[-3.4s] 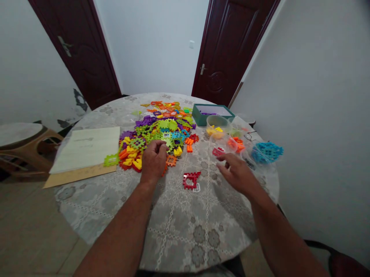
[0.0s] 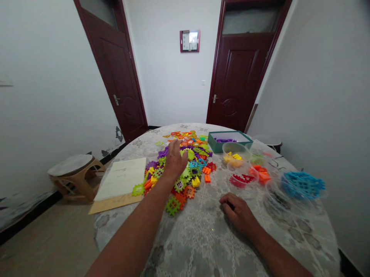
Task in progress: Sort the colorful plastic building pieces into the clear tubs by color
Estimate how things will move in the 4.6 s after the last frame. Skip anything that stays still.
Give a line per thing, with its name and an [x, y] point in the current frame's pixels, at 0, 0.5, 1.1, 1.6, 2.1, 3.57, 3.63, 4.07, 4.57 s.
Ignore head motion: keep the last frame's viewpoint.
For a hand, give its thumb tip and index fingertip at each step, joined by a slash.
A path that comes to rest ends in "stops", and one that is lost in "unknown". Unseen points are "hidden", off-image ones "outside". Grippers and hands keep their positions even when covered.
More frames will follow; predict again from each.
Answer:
yellow plastic block: [196, 182] [196, 182] [210, 186] [214, 189] [217, 190] [217, 191] [218, 190] [217, 191] [220, 186]
yellow plastic block: [163, 196] [163, 196] [163, 196] [163, 196] [163, 196] [211, 190] [214, 192] hidden hidden
lime green lattice piece: [172, 205] hidden hidden [206, 200] [200, 201] hidden hidden hidden hidden
left hand: [185, 151]/[184, 140] [189, 185]/[187, 175] [204, 197]/[200, 182] [209, 207]/[209, 193] [204, 200]/[200, 192] [214, 195]/[215, 181] [218, 196]/[219, 183] [214, 199]/[218, 184] [211, 194]/[210, 182]
right hand: [225, 204]/[221, 206] [216, 204]/[214, 204] [215, 195]/[210, 184] [215, 193]/[210, 183] [220, 190]/[214, 188] [218, 188]/[215, 189] [219, 188]/[215, 189] [214, 197]/[210, 184] [222, 188]/[218, 182]

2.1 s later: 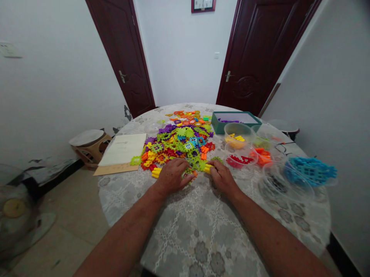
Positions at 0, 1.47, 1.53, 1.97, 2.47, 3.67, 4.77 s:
yellow plastic block: [157, 173] [200, 167] [203, 168] hidden hidden hidden hidden
left hand: [193, 175]/[191, 168] [203, 171]/[206, 158] [207, 173]/[210, 161] [204, 176]/[209, 162] [200, 170]/[200, 159] [194, 168]/[197, 168] [190, 167]/[192, 166]
right hand: [212, 168]/[206, 166] [209, 166]/[207, 167] [210, 166]/[207, 167] [203, 173]/[202, 162] [212, 166]/[210, 160] [208, 169]/[202, 166] [211, 168]/[209, 158]

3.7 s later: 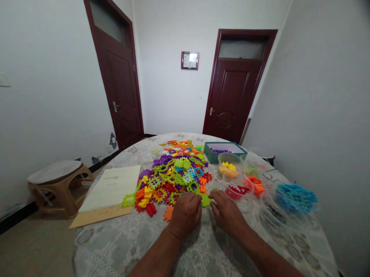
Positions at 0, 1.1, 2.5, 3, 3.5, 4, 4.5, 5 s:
bunch of lime green gear pieces: [204, 200] [205, 200] [193, 191] [191, 193] [194, 194] [198, 196] [185, 187] [188, 190]
left hand: [199, 204]/[202, 204] [193, 203]/[195, 202] [190, 196]/[191, 184] [193, 196]/[192, 185] unknown
right hand: [213, 204]/[206, 200] [215, 202]/[210, 191] [217, 204]/[218, 202] [216, 204]/[218, 200] [216, 206]/[217, 204] [202, 220]/[197, 216] [205, 210]/[203, 203] [212, 205]/[210, 201]

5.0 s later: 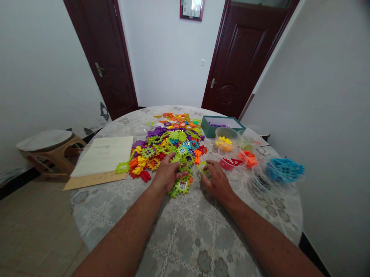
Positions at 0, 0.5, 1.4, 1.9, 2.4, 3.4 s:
bunch of lime green gear pieces: [180, 161] [185, 163] [177, 158] [184, 161] [189, 164] [198, 170]
left hand: [182, 163]/[177, 152] [189, 168]/[181, 151] [182, 164]/[171, 147] [188, 168]/[179, 150] [192, 169]/[183, 151] [200, 173]/[195, 159]
right hand: [203, 174]/[202, 170] [196, 181]/[193, 167] [198, 180]/[195, 177] [194, 181]/[192, 167] [195, 178]/[194, 166] [202, 171]/[202, 171]

